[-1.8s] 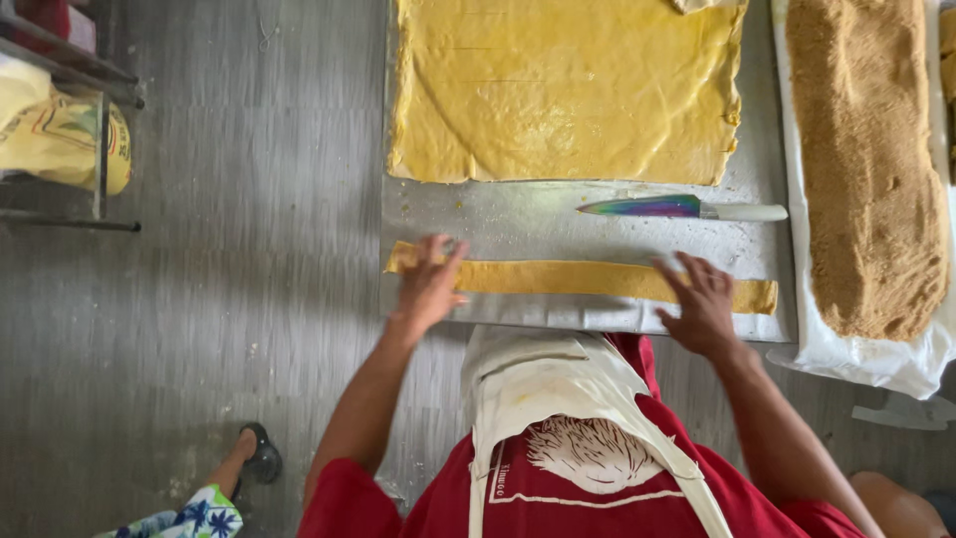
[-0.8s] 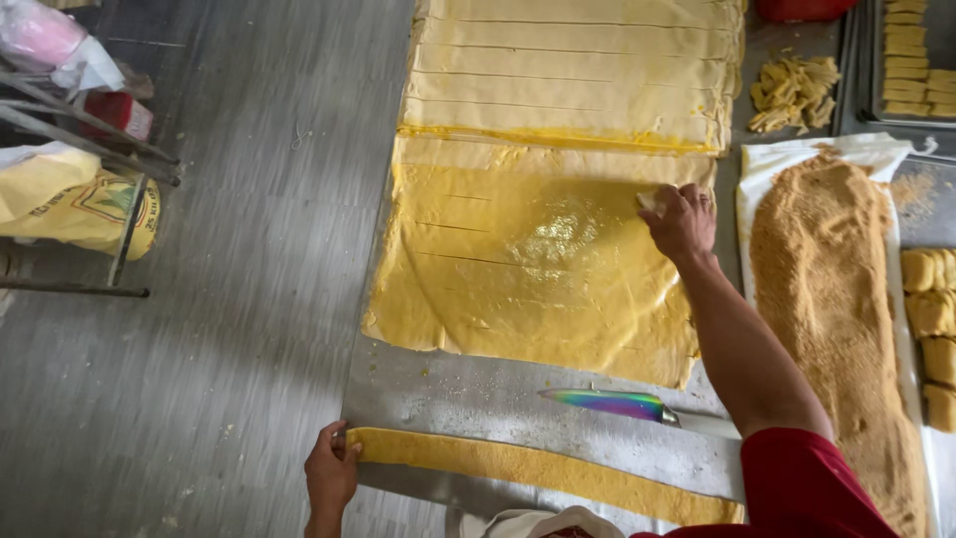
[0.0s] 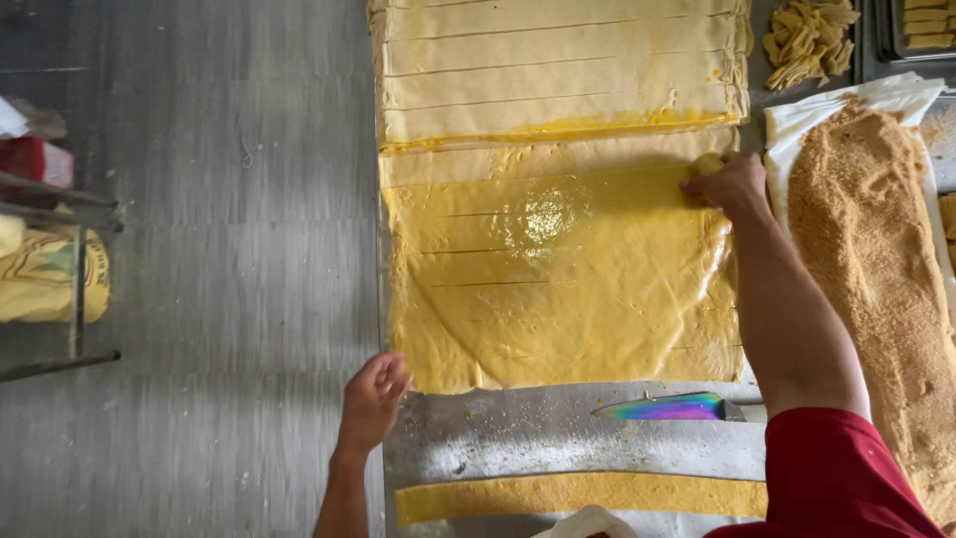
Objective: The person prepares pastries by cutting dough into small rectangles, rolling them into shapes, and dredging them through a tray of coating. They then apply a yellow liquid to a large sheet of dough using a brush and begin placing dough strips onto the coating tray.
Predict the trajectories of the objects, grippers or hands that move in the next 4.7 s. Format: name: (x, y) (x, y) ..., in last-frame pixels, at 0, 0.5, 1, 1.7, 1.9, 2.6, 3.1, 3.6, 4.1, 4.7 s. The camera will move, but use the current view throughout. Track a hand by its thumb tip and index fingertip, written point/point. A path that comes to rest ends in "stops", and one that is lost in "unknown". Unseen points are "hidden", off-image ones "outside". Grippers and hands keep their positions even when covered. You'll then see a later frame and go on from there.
long yellow dough strip: (553, 190) (539, 181) (530, 323) outside outside outside (937, 338) (934, 320) (909, 323) (938, 347)
left hand: (411, 373)/(405, 356) (518, 210)/(517, 179) (453, 244)/(480, 239) (929, 95)/(954, 86) outside (915, 217)/(912, 205) (858, 237)/(868, 237) (886, 244)/(892, 224) (857, 197)/(853, 196) (816, 291)/(820, 282)
right hand: (692, 181)/(715, 168) (648, 180)/(658, 168) (644, 462)/(643, 427) outside outside outside outside (926, 490)/outside (914, 484)/(948, 483) outside

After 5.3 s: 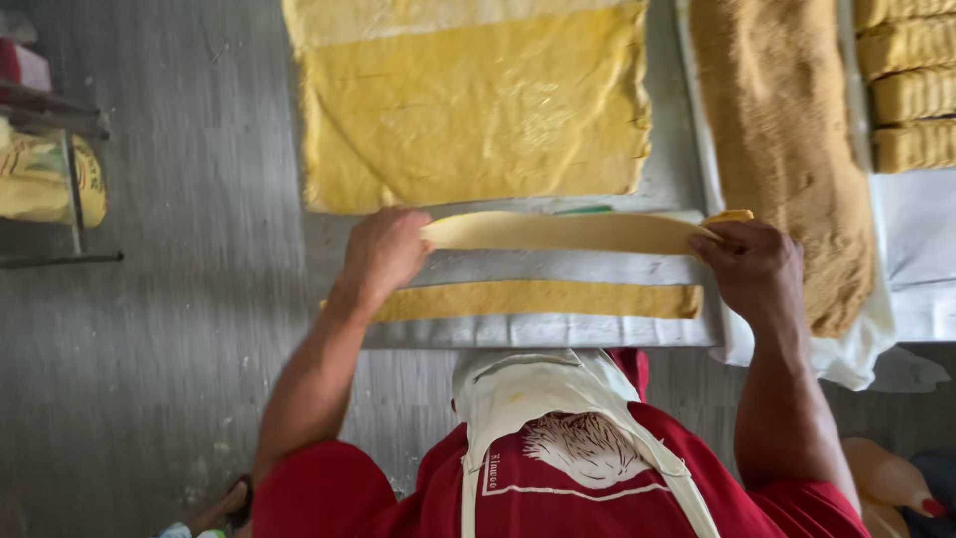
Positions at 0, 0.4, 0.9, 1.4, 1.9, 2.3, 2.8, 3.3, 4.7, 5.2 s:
long yellow dough strip: (571, 232) (520, 288) (516, 281) (499, 293) (512, 292) (491, 295) (494, 289) (506, 269) stops
long yellow dough strip: hidden hidden hidden hidden hidden hidden (444, 46) (481, 48) (447, 59) (426, 51)
left hand: (430, 247)/(425, 234) (424, 325)/(408, 293) (519, 310)/(515, 273) (479, 304)/(469, 270) (350, 275)/(330, 266) (331, 319)/(322, 302) (336, 327)/(318, 307) (320, 280)/(311, 269) (590, 15)/(597, 3) (541, 2)/outside
right hand: (696, 243)/(706, 229) (634, 325)/(636, 300) (652, 319)/(653, 295) (647, 319)/(665, 268) (433, 318)/(408, 280) (426, 317)/(399, 291) (596, 65)/(609, 41) (625, 12)/(637, 1) outside (542, 21)/(555, 13)

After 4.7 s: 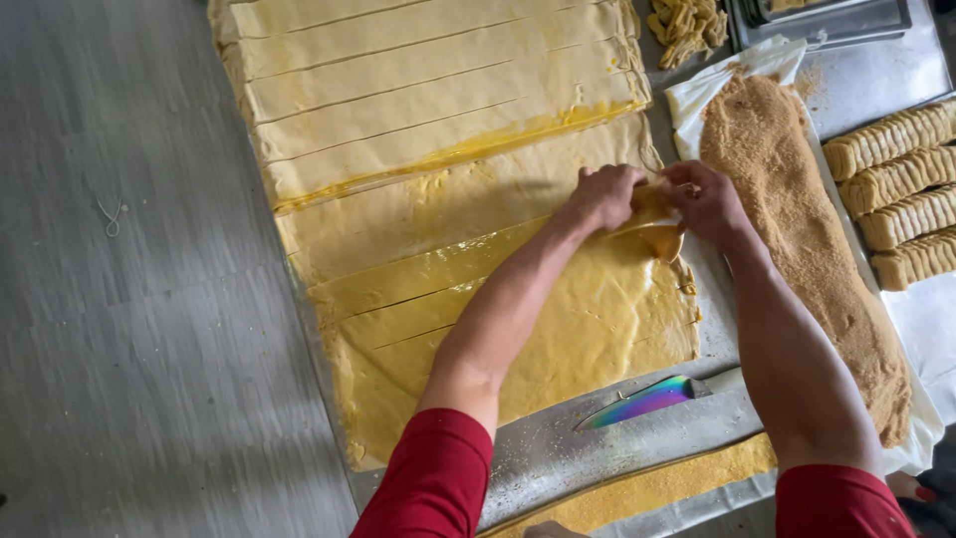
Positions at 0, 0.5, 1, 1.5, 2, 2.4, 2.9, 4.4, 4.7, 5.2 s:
long yellow dough strip: (490, 254) (468, 251) (466, 437) (686, 422) (842, 308) (776, 290) (767, 296) (564, 456) (562, 458) (588, 461)
left hand: (639, 206)/(640, 190) (595, 205)/(601, 173) (390, 287)/(409, 282) (556, 282)/(562, 271) (744, 174)/(800, 147) (734, 205)/(753, 172) (713, 154)/(713, 151) (537, 520)/(522, 476) (551, 514)/(537, 473) (501, 514)/(486, 468)
right hand: (658, 194)/(661, 180) (595, 219)/(604, 208) outside outside outside (796, 434)/(822, 407) (832, 410)/(836, 409) (706, 469)/(711, 461) (695, 469)/(702, 445) (656, 487)/(647, 449)

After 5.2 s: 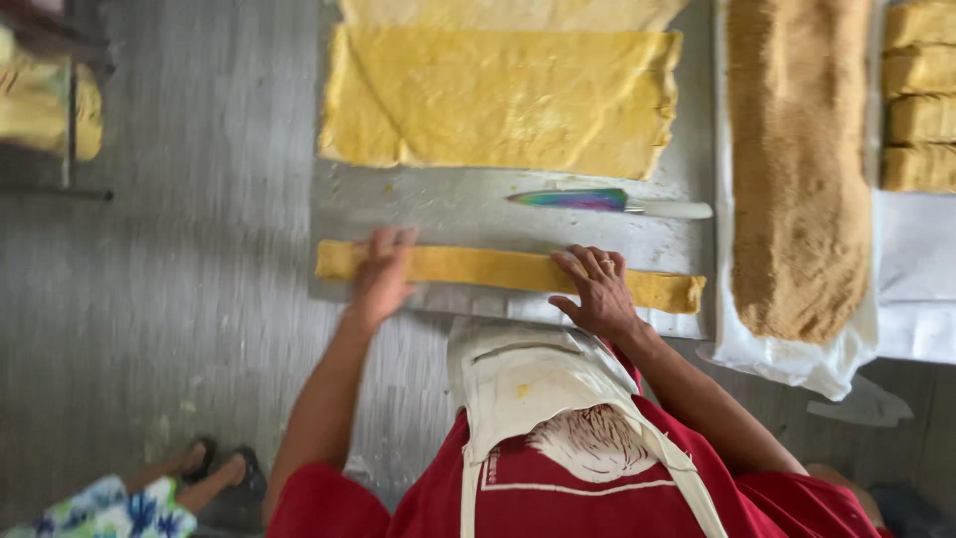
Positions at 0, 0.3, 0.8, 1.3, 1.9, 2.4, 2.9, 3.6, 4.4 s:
iridescent knife with white handle: (611, 202) (600, 201) (691, 230) (752, 272) (807, 280) (863, 200) (854, 243) (835, 286) (874, 105)
left hand: (417, 290)/(413, 233) (324, 269)/(313, 249) (323, 287)/(298, 266) (313, 279)/(288, 259) (328, 259)/(306, 249) (355, 270)/(343, 258) (370, 269)/(360, 258) (387, 252)/(379, 240) (396, 265)/(385, 255)
right hand: (558, 299)/(559, 256) (642, 234)/(626, 205) (688, 284)/(700, 274) (723, 325)/(737, 302) (795, 326)/(793, 316) (856, 237)/(858, 229) (841, 282)/(841, 271) (816, 322)/(822, 315) (867, 142)/(862, 149)

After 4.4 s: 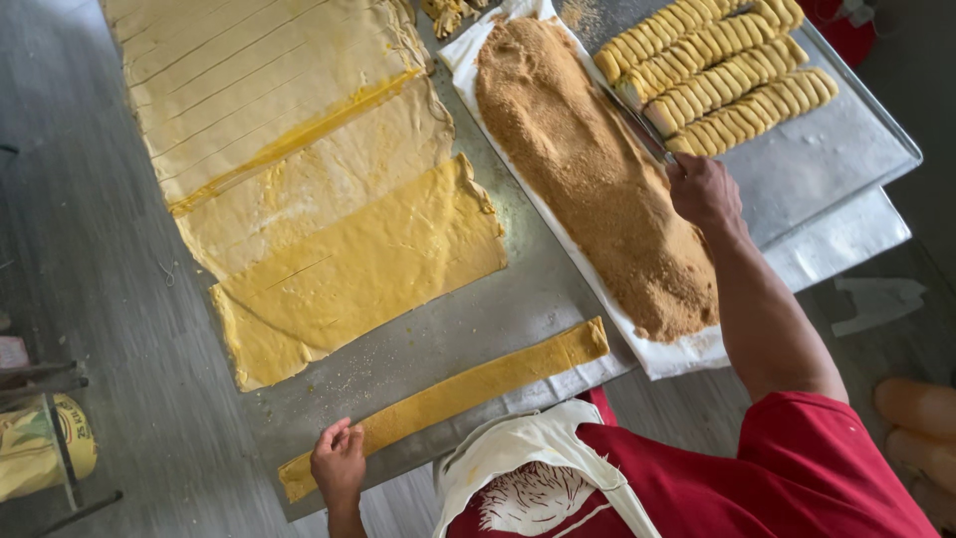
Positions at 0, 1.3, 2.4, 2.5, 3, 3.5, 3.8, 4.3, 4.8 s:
iridescent knife with white handle: (653, 143) (542, 182) (518, 111) (515, 100) (603, 62) (592, 74) (583, 74) (581, 66) (587, 97)
right hand: (671, 166)/(674, 169) (557, 213)/(545, 193) (530, 136)/(528, 128) (532, 125)/(525, 117) (620, 80)/(616, 67) (610, 98)/(605, 98) (601, 97)/(597, 91) (603, 93)/(601, 92) (614, 117)/(608, 107)

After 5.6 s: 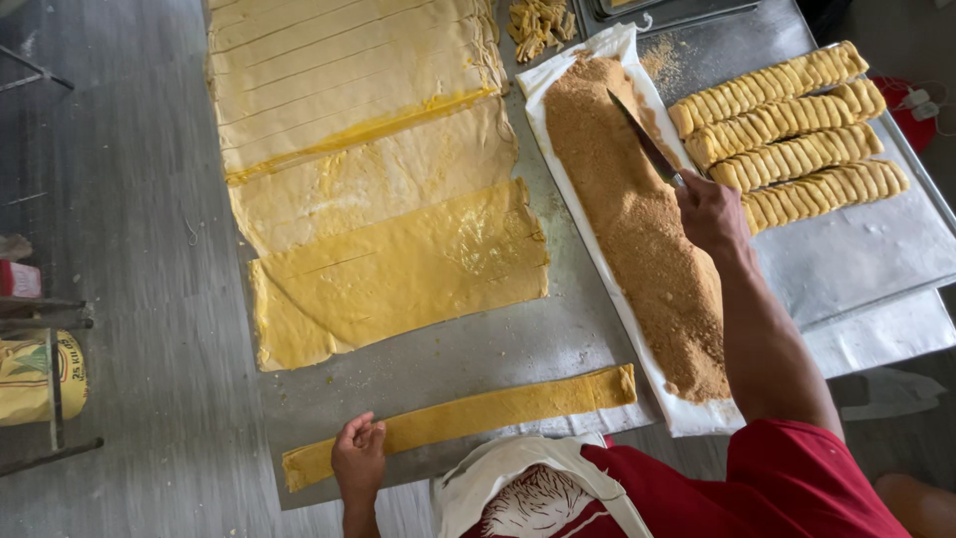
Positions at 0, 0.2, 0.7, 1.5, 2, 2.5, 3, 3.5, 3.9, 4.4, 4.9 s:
iridescent knife with white handle: (662, 161) (699, 179) (716, 240) (623, 304) (659, 310) (575, 270) (558, 264) (543, 259) (531, 255) stops
long yellow dough strip: (388, 233) (388, 233) (388, 233) (388, 233) (388, 233) (388, 233) (388, 233) (391, 246) (360, 243) (319, 344) (473, 229)
left hand: (380, 425)/(369, 416) (377, 430)/(367, 421) (379, 422)/(370, 412) (381, 412)/(372, 399) (388, 399)/(382, 386) (418, 403)/(410, 389) (398, 430)/(389, 418) (330, 368)/(327, 356) (350, 264)/(346, 243) (286, 272)/(304, 270) (418, 149)/(429, 132)
right hand: (686, 188)/(684, 174) (718, 204)/(714, 194) (730, 269)/(726, 257) (634, 330)/(630, 307) (669, 343)/(671, 317) (590, 317)/(585, 281) (514, 248)/(521, 224) (511, 189)/(523, 186) (449, 221)/(454, 214) (266, 364)/(256, 347) (511, 264)/(512, 244)

